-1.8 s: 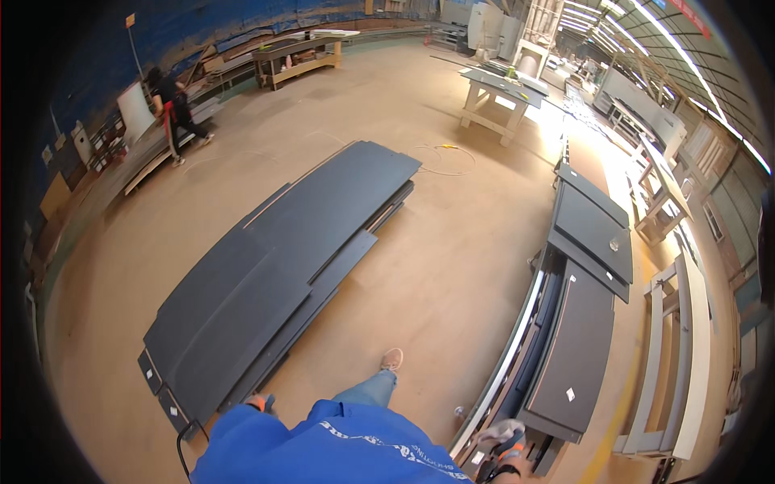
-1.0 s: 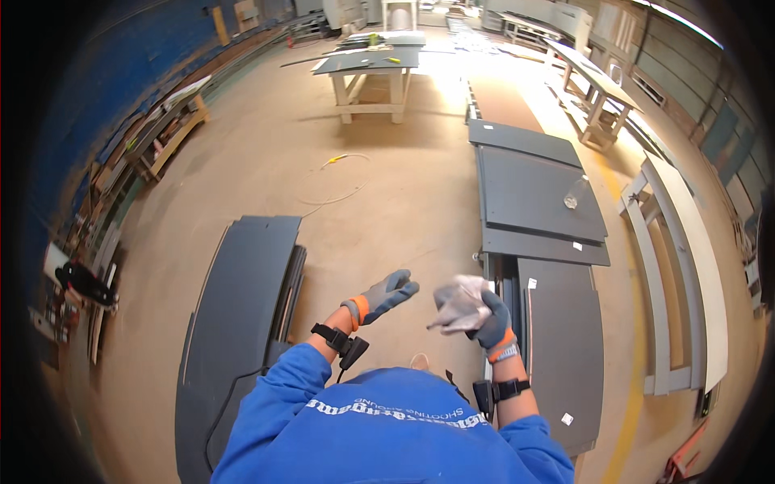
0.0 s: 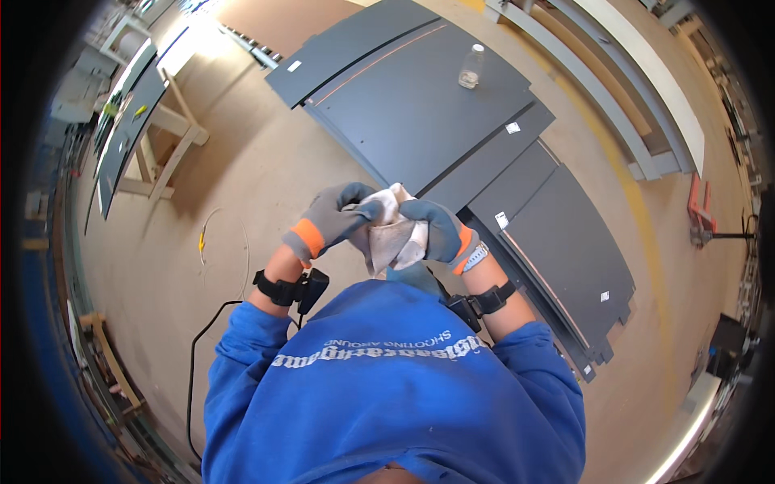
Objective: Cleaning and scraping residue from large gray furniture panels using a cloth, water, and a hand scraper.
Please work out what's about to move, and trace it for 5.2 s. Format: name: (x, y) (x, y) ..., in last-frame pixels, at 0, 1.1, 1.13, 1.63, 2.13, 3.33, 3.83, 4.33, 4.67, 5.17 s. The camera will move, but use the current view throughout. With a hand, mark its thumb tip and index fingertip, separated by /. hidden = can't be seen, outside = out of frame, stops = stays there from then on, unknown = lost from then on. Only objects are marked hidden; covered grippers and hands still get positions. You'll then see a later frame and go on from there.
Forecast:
white cleaning cloth: (390, 227) (370, 97) (373, 96) (393, 106) (335, 116) (256, 114) (307, 153) (319, 159) (349, 183) (436, 212)
narrow gray furniture panel: (346, 44) (346, 44) (346, 44) (346, 44) (335, 52) (309, 60) (354, 90) (374, 140) (396, 129) (419, 149)
left hand: (376, 210)/(377, 201) (352, 74)/(348, 81) (350, 75)/(347, 82) (283, 112)/(265, 127) (285, 109)/(288, 116) (193, 82)/(196, 91) (280, 53)/(275, 64) (302, 54)/(292, 60) (359, 90)/(370, 74) (382, 140)/(412, 115)
right hand: (409, 203)/(382, 210) (395, 92)/(386, 97) (400, 90)/(388, 94) (416, 96)/(403, 103) (351, 103)/(345, 117) (277, 99)/(273, 106) (332, 148)/(324, 147) (336, 155)/(327, 160) (348, 190)/(351, 191) (435, 199)/(441, 218)

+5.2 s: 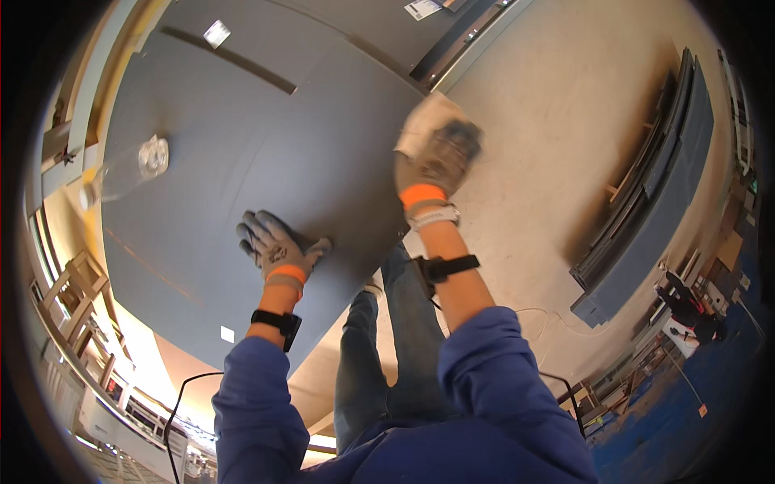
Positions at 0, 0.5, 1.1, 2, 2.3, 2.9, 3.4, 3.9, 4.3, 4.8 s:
white cleaning cloth: (432, 127) (447, 143) (500, 178) (422, 217) (402, 229) (393, 213) (407, 204) (434, 199) (421, 212) (418, 210)
clear plastic bottle with white cap: (127, 172) (127, 172) (127, 172) (127, 172) (148, 145) (246, 179) (384, 251) (343, 256) (339, 284) (321, 285)
left hand: (320, 249)/(257, 216) (318, 261)/(255, 228) (334, 247)/(265, 215) (171, 136)/(135, 154) (150, 139)/(137, 138) (248, 191)/(230, 143) (342, 279)/(321, 192) (314, 273)/(303, 204) (316, 302)/(308, 244) (301, 300)/(286, 247)
right hand: (408, 133)/(440, 117) (419, 157)/(450, 133) (498, 173)/(488, 184) (470, 204)/(428, 196) (437, 210)/(404, 200) (408, 205)/(388, 213) (365, 238)/(386, 202) (499, 181)/(456, 147) (483, 194)/(435, 165) (489, 187)/(437, 157)

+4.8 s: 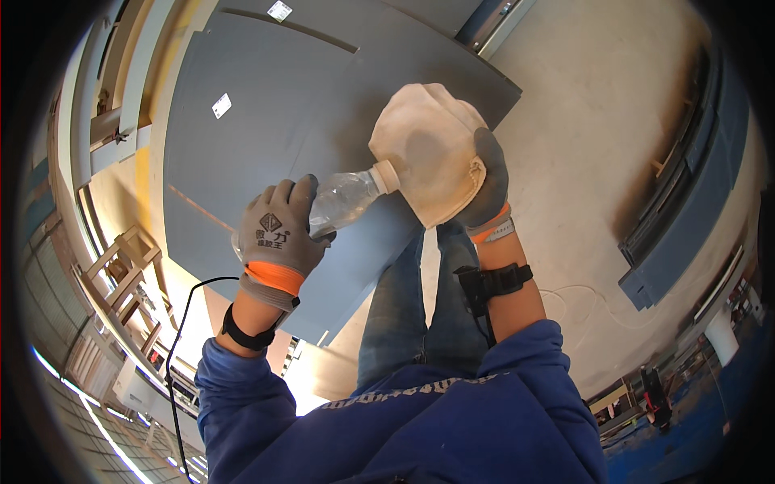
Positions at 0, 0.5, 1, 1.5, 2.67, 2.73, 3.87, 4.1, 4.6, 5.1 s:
white cleaning cloth: (427, 150) (389, 148) (538, 162) (381, 20) (477, 146) (484, 133) (311, 174) (311, 125) (267, 271) (266, 275)
narrow gray furniture panel: (369, 151) (369, 151) (369, 151) (369, 151) (369, 151) (369, 151) (369, 151) (323, 240) (347, 206) (350, 200)
clear plastic bottle with white cap: (329, 203) (315, 178) (223, 117) (230, 123) stops
left hand: (322, 233)/(310, 183) (325, 206)/(301, 156) (255, 110)/(220, 121) (335, 175)/(290, 149) (333, 170)/(288, 143) (335, 171)/(290, 147) (333, 243)/(297, 250) (310, 303)/(302, 320) (335, 304)/(337, 302) (333, 302)/(336, 301)
right hand: (491, 127)/(445, 105) (438, 112)/(398, 104) (577, 158)/(551, 139) (353, 42)/(370, 9) (447, 163)/(484, 144) (450, 153)/(488, 135) (325, 192)/(309, 169) (322, 144)/(308, 124) (278, 281)/(260, 268) (280, 287)/(261, 276)

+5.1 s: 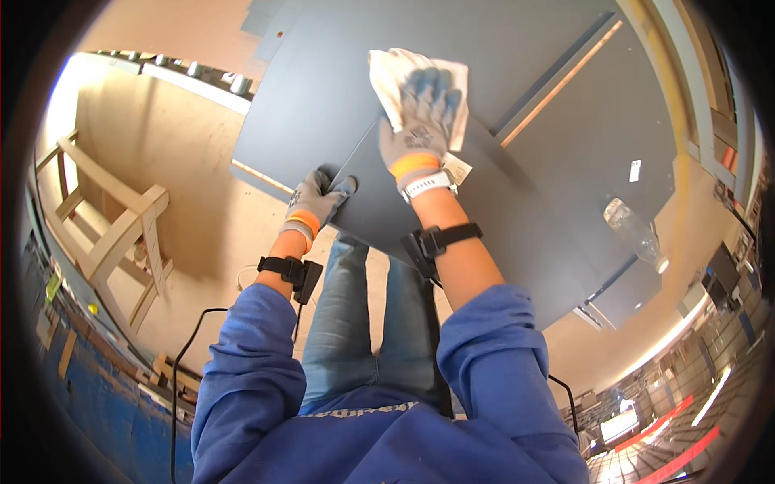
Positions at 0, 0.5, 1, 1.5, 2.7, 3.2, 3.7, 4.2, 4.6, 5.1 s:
white cleaning cloth: (419, 92) (390, 85) (373, 123) (457, 262) (472, 272) (506, 265) (563, 244) (571, 242) (361, 108) (424, 295)
narrow gray furniture panel: (478, 212) (462, 208) (492, 196) (484, 192) (455, 199) stops
left hand: (341, 190)/(329, 180) (310, 214)/(330, 206) (280, 203)/(319, 200) (308, 173)/(331, 178) (498, 233)/(520, 210) (490, 240)/(515, 215) unknown
right hand: (387, 113)/(413, 76) (369, 120)/(371, 77) (352, 166)/(353, 129) (431, 263)/(449, 256) (452, 281)/(461, 272) (493, 274)/(510, 264) (539, 240)/(563, 237) (550, 238)/(563, 237) (329, 135)/(346, 95) (414, 303)/(420, 286)

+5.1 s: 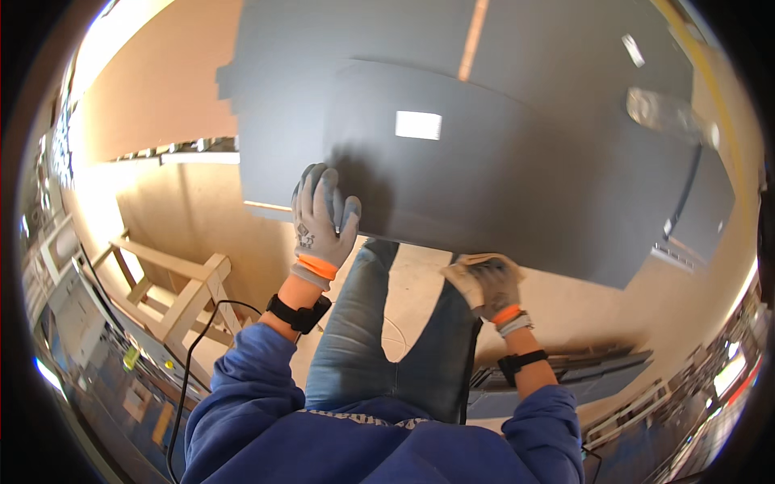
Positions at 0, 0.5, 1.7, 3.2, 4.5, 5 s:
white cleaning cloth: (480, 278) (554, 308) (501, 280) (585, 320) (625, 208) (643, 161)
narrow gray furniture panel: (490, 169) (490, 169) (498, 179) (524, 185) (485, 174) (485, 174)
left hand: (348, 205)/(332, 171) (530, 264)/(549, 206) (550, 175)/(559, 117) (586, 218)/(591, 187) (571, 201)/(604, 156) (575, 210)/(596, 160)
right hand: (471, 290)/(473, 270) (571, 310)/(553, 308) (510, 271)/(500, 264) (601, 328)/(594, 311) (613, 197)/(633, 207) (635, 149)/(651, 151)

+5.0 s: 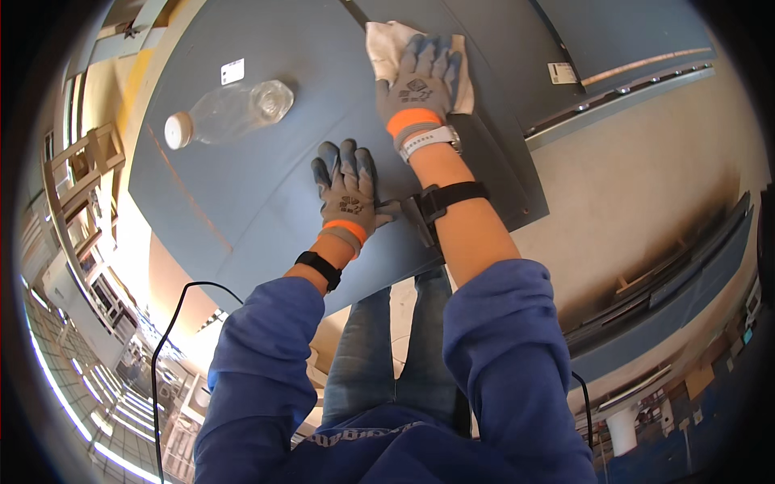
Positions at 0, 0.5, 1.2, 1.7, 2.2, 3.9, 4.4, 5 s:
white cleaning cloth: (419, 65) (447, 89) (334, 143) (338, 135) (275, 192) (241, 282) (289, 319) (302, 310)
narrow gray furniture panel: (375, 200) (375, 200) (375, 200) (384, 219) (379, 211) (361, 195) (363, 200) (389, 184)
left hand: (394, 212)/(359, 152) (395, 206)/(364, 155) (314, 223)/(273, 211) (265, 307)/(267, 310) (274, 304)/(273, 301) (254, 304)/(259, 294) (254, 301)/(259, 298) (269, 295)/(270, 287)
right hand: (386, 77)/(414, 41) (419, 116)/(446, 82) (330, 177)/(320, 148) (325, 173)/(333, 143) (273, 211)/(275, 192) (255, 299)/(241, 284) (299, 338)/(286, 322) (309, 327)/(298, 313)

